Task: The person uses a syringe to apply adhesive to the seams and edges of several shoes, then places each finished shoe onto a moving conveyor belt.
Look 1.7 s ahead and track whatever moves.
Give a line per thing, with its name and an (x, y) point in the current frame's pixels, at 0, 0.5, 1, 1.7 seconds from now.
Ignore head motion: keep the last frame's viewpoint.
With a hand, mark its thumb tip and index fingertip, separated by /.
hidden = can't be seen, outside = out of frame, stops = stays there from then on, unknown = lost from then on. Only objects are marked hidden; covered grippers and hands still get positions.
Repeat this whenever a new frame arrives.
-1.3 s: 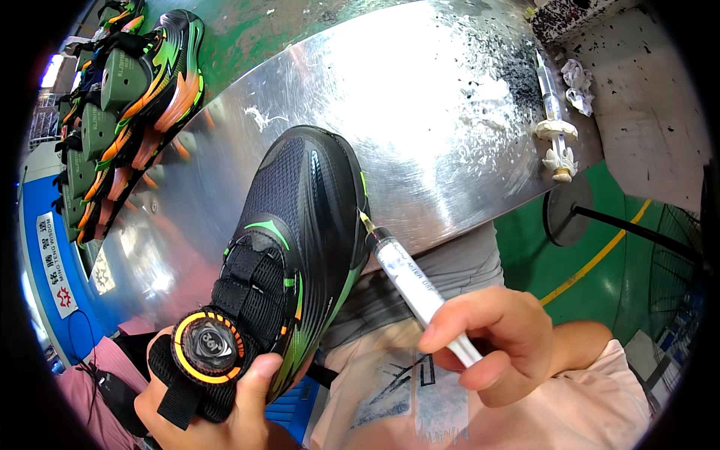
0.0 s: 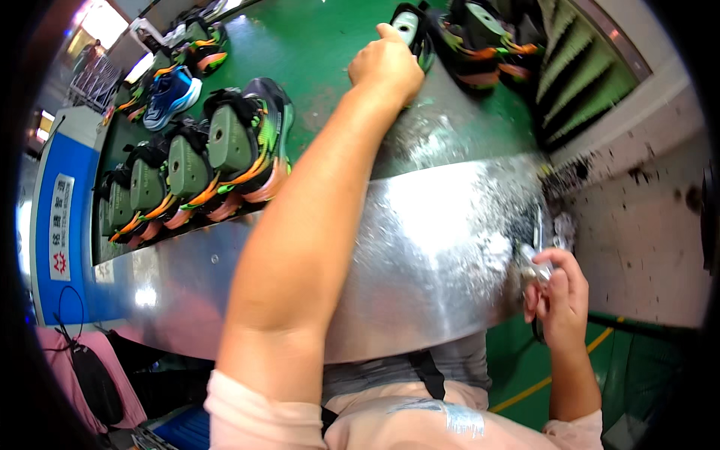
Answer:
black and green sneaker: (409, 40) (400, 58) stops
black and green sneaker: (250, 137) (246, 135) (253, 293) (258, 292)
clear adhesive syringe: (533, 264) (489, 257) (504, 279) (529, 288)
left hand: (412, 61)/(379, 50) (235, 130)/(214, 125) (227, 349)/(170, 309) (252, 357)/(182, 262)
right hand: (553, 270)/(532, 263) (473, 300)/(477, 274) (510, 303)/(505, 287) (544, 287)/(531, 275)

